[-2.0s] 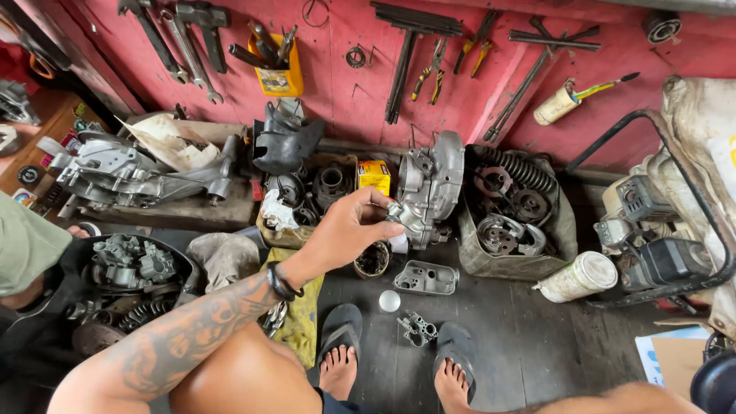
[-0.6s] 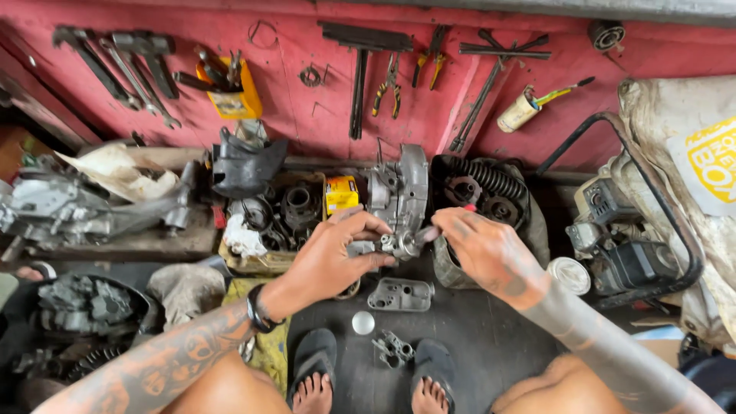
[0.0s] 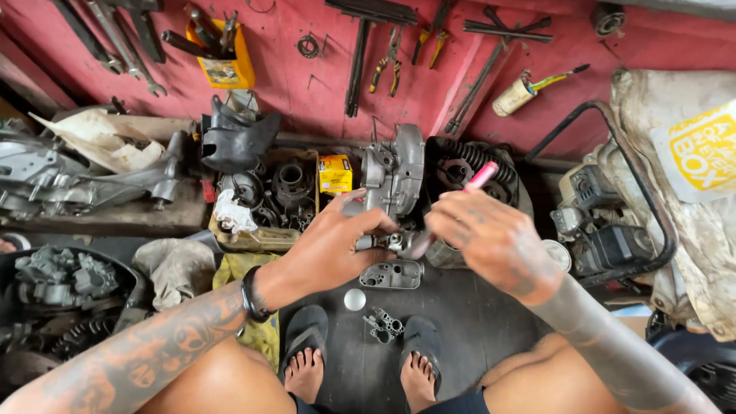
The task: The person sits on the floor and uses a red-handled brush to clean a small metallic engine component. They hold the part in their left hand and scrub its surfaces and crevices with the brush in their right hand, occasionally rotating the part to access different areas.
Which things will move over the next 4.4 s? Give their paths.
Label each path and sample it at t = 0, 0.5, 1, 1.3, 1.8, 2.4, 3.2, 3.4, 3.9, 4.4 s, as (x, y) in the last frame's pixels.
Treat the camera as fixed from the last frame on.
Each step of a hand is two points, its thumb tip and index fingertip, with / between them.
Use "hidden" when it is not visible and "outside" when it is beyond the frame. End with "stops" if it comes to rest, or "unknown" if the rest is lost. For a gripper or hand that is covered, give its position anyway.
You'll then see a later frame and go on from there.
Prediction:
small silver metal engine component: (391, 241) (396, 256) (413, 260) (417, 257) (407, 250) (407, 251) (409, 237) (408, 238) (403, 227) (390, 222)
red-handled brush: (454, 208) (458, 203) (487, 189) (482, 195) (453, 223) (458, 220) (465, 208) (458, 215) (462, 218) (452, 207)
left hand: (396, 256)/(394, 234) (396, 267)/(396, 249) (409, 268)/(408, 250) (413, 268)/(413, 246) (404, 262)/(402, 240) (405, 262)/(402, 239) (409, 253)/(403, 228) (409, 252)/(404, 229) (405, 242)/(401, 218) (390, 238)/(385, 214)
right hand: (439, 226)/(425, 220) (450, 216)/(434, 215) (476, 201)/(462, 197) (479, 205)/(462, 203) (445, 228)/(433, 212) (446, 226)/(433, 214) (466, 211)/(456, 203) (459, 222)/(450, 212) (447, 226)/(445, 215) (450, 215)/(450, 206)

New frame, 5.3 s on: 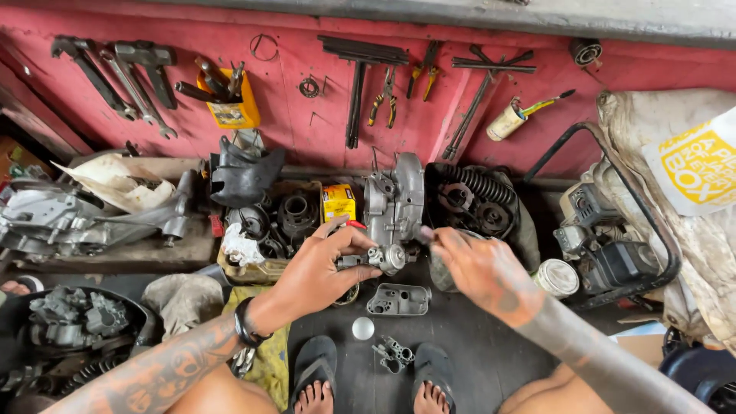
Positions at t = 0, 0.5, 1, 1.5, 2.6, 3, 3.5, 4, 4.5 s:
small silver metal engine component: (378, 258) (393, 251) (384, 254) (382, 239) (403, 254) (409, 259) stops
red-handled brush: (444, 241) (445, 242) (429, 254) (469, 228) (457, 258) (462, 257) (459, 254) (460, 263) (463, 263)
left hand: (378, 271)/(373, 249) (394, 265)/(388, 242) (383, 271)/(376, 248) (372, 249)/(365, 230) (390, 262)/(398, 250) (394, 261)/(403, 255) (395, 273)/(398, 256) (394, 267)/(399, 254) (393, 262)/(405, 259)
right hand: (434, 254)/(435, 243) (433, 252)/(434, 244) (422, 264)/(421, 257) (457, 219)/(446, 218) (426, 255)/(428, 258) (431, 262)/(432, 263) (432, 264)/(430, 264) stops

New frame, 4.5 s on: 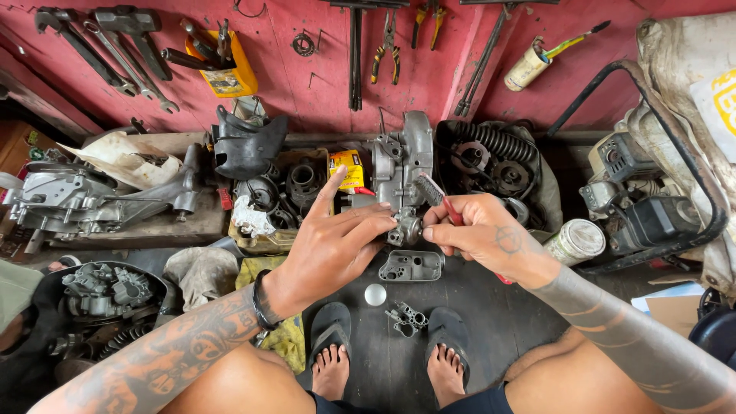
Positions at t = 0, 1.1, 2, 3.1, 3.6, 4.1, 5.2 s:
small silver metal engine component: (401, 229) (391, 211) (406, 217) (404, 217) (398, 218) stops
red-handled brush: (462, 228) (457, 190) (456, 196) (462, 195) (458, 194) (452, 204) (457, 200)
left hand: (383, 229)/(394, 226) (385, 224)/(378, 202) (403, 231)/(398, 205) (405, 232)/(397, 205) (397, 236)/(388, 212) stops
right hand: (427, 235)/(426, 232) (459, 192)/(451, 184) (459, 198)/(448, 189) (466, 202)/(455, 191) (458, 206)/(453, 190) (458, 209)/(445, 200) (456, 208)/(448, 197)

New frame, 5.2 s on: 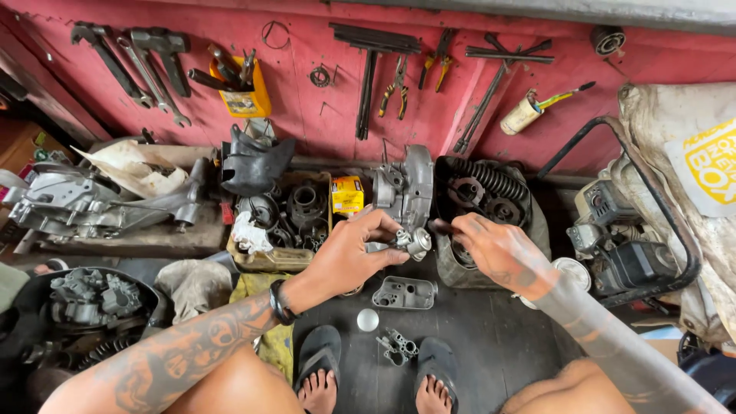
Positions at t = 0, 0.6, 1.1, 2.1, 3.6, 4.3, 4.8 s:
red-handled brush: (461, 231) (464, 229) (466, 237) (448, 240) (458, 228) (443, 241) (445, 234)
left hand: (406, 255)/(399, 236) (404, 254)/(398, 233) (401, 248)/(393, 228) (396, 254)/(391, 233) (398, 250)/(390, 232) (392, 255)/(384, 237) (396, 251)/(387, 232)
right hand: (459, 238)/(452, 227) (456, 232)/(455, 222) (457, 229)/(463, 218) (442, 239)/(441, 235) (452, 227)/(453, 215) (434, 244)/(433, 233) (438, 238)/(437, 229)

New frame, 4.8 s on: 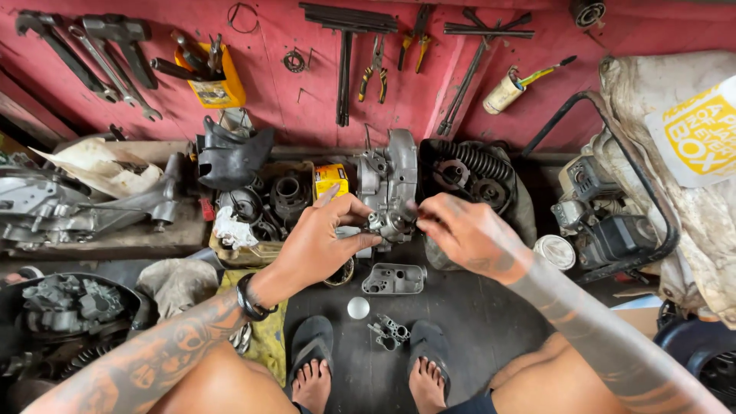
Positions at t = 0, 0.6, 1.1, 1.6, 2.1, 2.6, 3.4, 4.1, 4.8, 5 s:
small silver metal engine component: (382, 225) (378, 227) (371, 238) (395, 249) (409, 290) (408, 302) (391, 193) (383, 198) (378, 213) (368, 217)
red-handled brush: (428, 219) (426, 223) (427, 228) (462, 232) (475, 265) (500, 262) (479, 208) (437, 198) (447, 223) (478, 216)
left hand: (379, 238)/(369, 219) (375, 240)/(366, 220) (372, 247)/(362, 230) (394, 264)/(383, 242) (411, 308)/(403, 281) (405, 323)/(398, 292) (389, 209)/(378, 190) (379, 210)/(372, 194) (372, 229)/(362, 207) (366, 229)/(357, 214)
right hand: (422, 223)/(420, 213) (418, 222)/(411, 217) (425, 219)/(429, 207) (458, 236)/(462, 231) (468, 280)/(465, 272) (486, 272)/(483, 257) (474, 194)/(472, 190) (404, 189)/(404, 194) (417, 232)/(401, 209) (467, 213)/(449, 177)

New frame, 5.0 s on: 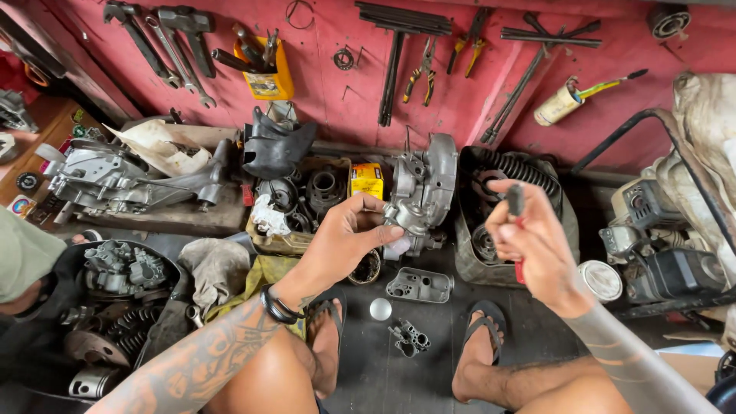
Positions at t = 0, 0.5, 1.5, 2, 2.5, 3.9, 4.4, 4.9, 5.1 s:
small silver metal engine component: (401, 220) (436, 216) (421, 219) (437, 224) (439, 234) (433, 233) (434, 223) (439, 214) (439, 214)
red-handled brush: (517, 232) (527, 210) (479, 195) (501, 190) (494, 199) (486, 189) (479, 204) (491, 201) (491, 198)
left hand: (398, 232)/(390, 216) (432, 228)/(427, 206) (422, 232)/(422, 205) (437, 241)/(438, 213) (439, 247)/(440, 221) (437, 249)/(440, 225) (437, 238)/(438, 213) (434, 230)/(434, 206) (437, 229)/(435, 204)
right hand: (505, 227)/(490, 188) (524, 208)/(520, 196) (480, 204)/(465, 201) (502, 200)/(485, 198) (496, 209)/(481, 209) (479, 211)/(456, 205) (484, 213)/(465, 211) (493, 213)/(476, 208) (493, 211)/(475, 208)

